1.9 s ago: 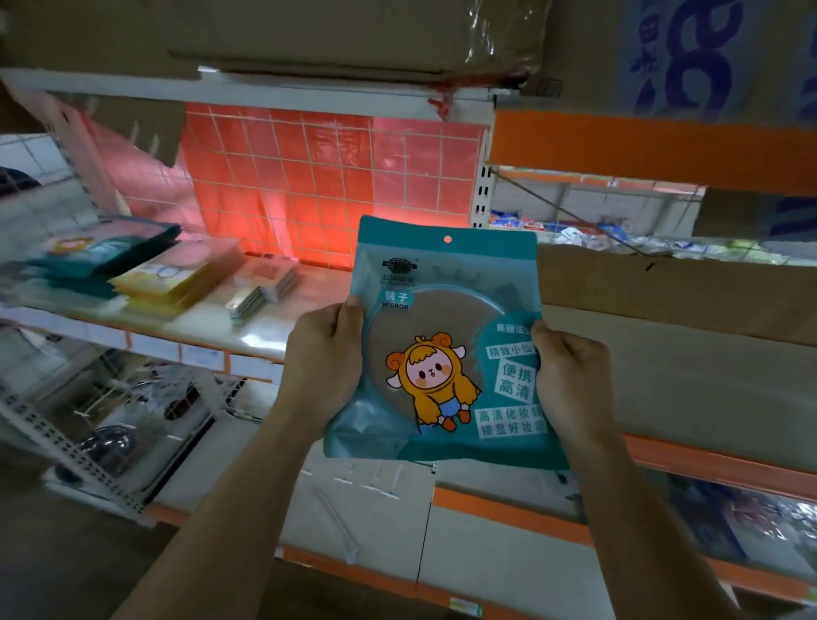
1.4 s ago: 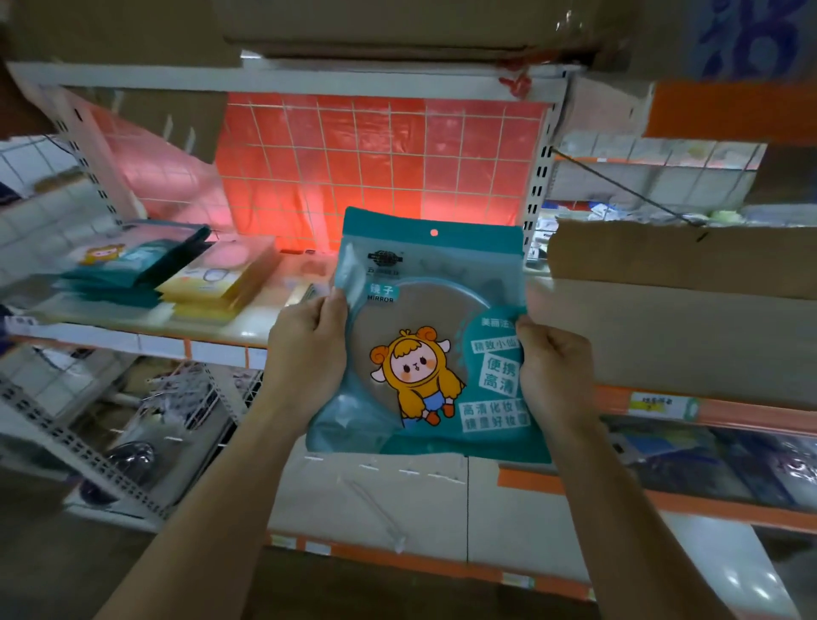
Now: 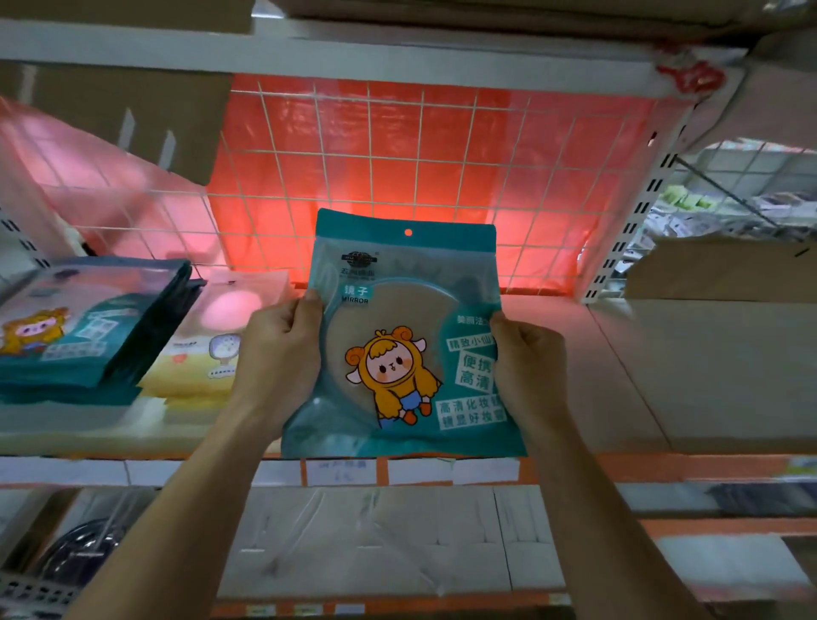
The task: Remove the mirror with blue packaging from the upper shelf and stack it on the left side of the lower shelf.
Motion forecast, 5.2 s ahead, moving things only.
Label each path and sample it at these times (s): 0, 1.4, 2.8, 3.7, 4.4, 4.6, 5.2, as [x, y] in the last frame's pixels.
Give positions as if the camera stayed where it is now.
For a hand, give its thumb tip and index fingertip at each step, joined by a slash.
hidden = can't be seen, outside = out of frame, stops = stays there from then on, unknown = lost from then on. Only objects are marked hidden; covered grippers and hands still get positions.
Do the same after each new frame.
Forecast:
mirror in blue packaging: [406, 339] [205, 301] [94, 323] [102, 316] [102, 316] [102, 316] hidden
left hand: [311, 283]/[322, 330] [80, 252]/[95, 288] [0, 293]/[2, 322] outside [269, 256]/[236, 291] [372, 274]/[336, 313] [670, 312]/[625, 345]
right hand: [495, 315]/[481, 354] [270, 275]/[257, 313] [147, 325]/[140, 332] [155, 304]/[137, 325] [335, 282]/[314, 326] [441, 308]/[429, 362] [809, 356]/[774, 416]

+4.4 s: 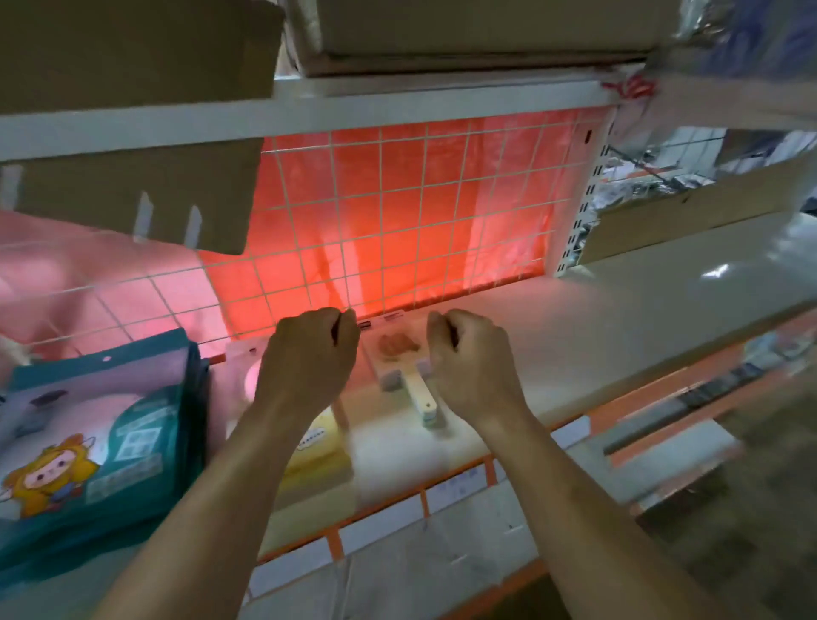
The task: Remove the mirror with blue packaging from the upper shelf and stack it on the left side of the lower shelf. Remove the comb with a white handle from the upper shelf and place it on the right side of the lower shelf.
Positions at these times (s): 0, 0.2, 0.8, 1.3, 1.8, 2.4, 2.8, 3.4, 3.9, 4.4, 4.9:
left hand: [347, 305]/[333, 348] [460, 294]/[449, 337] [690, 260]/[679, 292] [808, 194]/[778, 222] outside outside outside outside outside outside outside
right hand: [434, 310]/[442, 353] [538, 304]/[560, 350] [785, 264]/[778, 310] outside outside outside outside outside outside outside outside

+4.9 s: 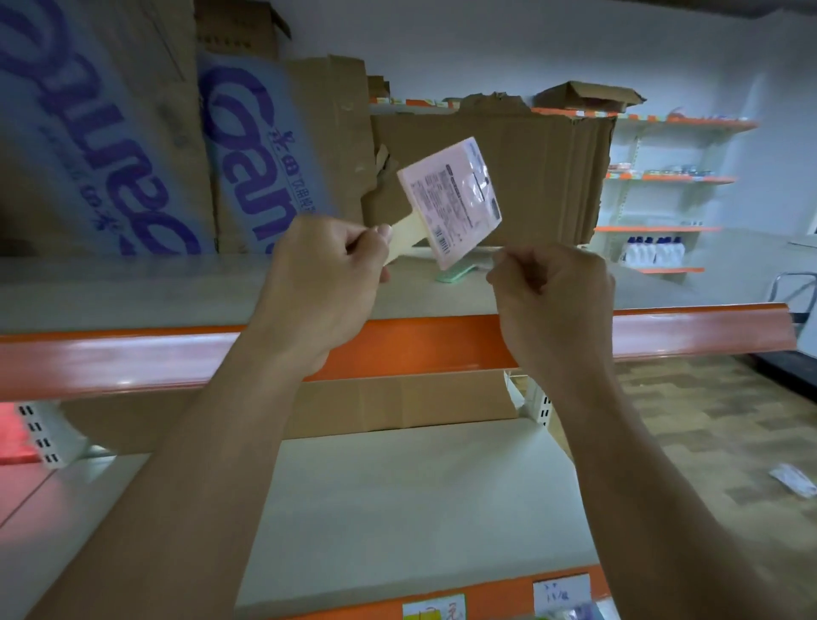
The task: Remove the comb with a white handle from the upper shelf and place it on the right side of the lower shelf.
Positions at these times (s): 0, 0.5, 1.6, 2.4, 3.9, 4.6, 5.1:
comb with white handle: [440, 210] [321, 251] outside outside outside outside outside
left hand: [385, 218]/[401, 260] [217, 280]/[248, 288] outside outside outside outside outside
right hand: [508, 257]/[492, 280] [321, 203]/[281, 254] [23, 467]/outside outside outside outside outside

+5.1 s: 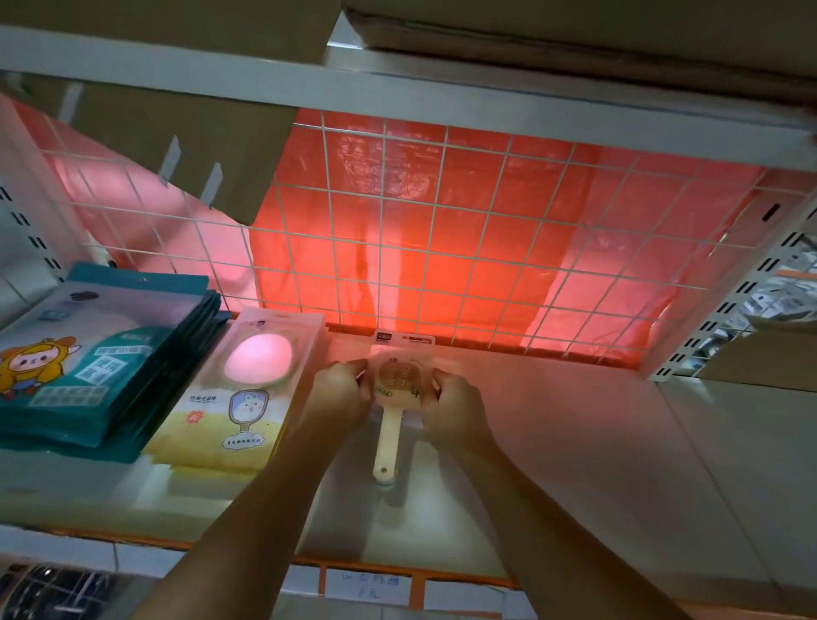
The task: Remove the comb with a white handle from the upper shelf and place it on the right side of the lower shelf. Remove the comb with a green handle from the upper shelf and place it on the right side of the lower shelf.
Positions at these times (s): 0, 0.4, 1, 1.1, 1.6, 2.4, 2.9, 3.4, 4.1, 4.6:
comb with white handle: [397, 394] [396, 395] [381, 381] stops
left hand: [368, 363]/[374, 367] [369, 360]/[372, 372] [455, 320]/[440, 361] [495, 326]/[479, 362] outside outside outside unknown
right hand: [421, 377]/[412, 384] [417, 382]/[410, 382] [516, 332]/[512, 376] [560, 327]/[553, 374] outside outside outside outside unknown

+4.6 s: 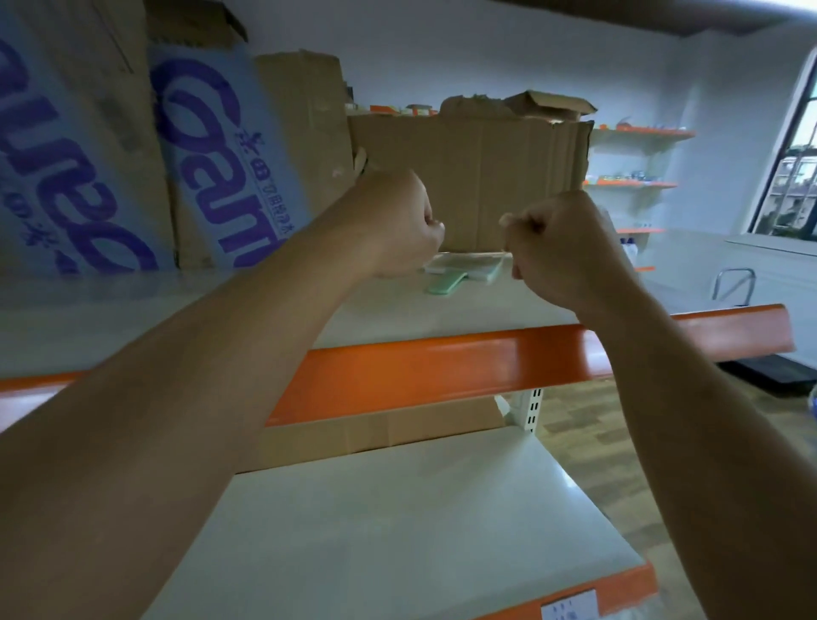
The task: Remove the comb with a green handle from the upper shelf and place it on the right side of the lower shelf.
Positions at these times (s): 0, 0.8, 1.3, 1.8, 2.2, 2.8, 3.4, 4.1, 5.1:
comb with green handle: [461, 271] [473, 265] [433, 249] [376, 236] [106, 312] outside outside outside outside
left hand: [438, 219]/[410, 253] [445, 272]/[424, 279] [388, 248]/[406, 271] [355, 270]/[347, 345] outside outside outside outside outside
right hand: [512, 206]/[523, 250] [536, 236]/[553, 266] [500, 257]/[490, 275] [391, 178]/[359, 242] [143, 314]/[127, 326] outside outside outside outside

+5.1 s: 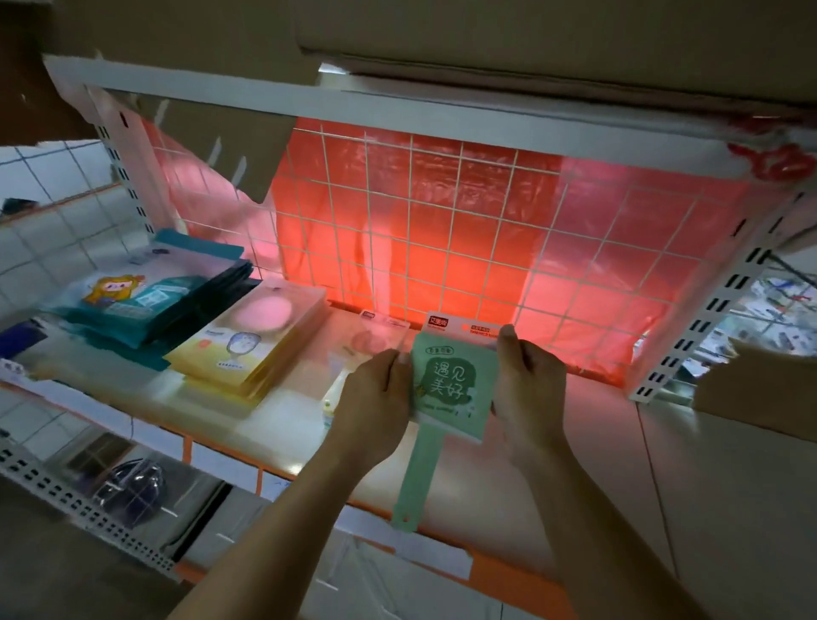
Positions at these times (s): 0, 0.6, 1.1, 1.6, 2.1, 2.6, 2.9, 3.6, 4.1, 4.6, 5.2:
comb with green handle: [447, 398] [363, 363] [364, 348] [364, 353] [364, 354] [365, 354] [364, 354] [360, 350] [358, 350] [358, 348] [352, 345]
left hand: [399, 348]/[405, 387] [331, 329]/[340, 359] [342, 321]/[345, 339] [346, 329]/[346, 348] [338, 370]/[346, 330] [341, 364]/[354, 354] [340, 370]/[348, 356] [341, 384]/[348, 404] [323, 327]/[334, 349] [351, 310]/[366, 349] [266, 286]/[260, 284]
right hand: [503, 320]/[492, 369] [410, 350]/[390, 373] [387, 334]/[385, 342] [390, 343]/[380, 349] [375, 391]/[373, 355] [367, 387]/[369, 362] [370, 388]/[365, 361] [356, 389]/[346, 395] [411, 350]/[385, 364] [390, 340]/[376, 344] [325, 294]/[315, 296]

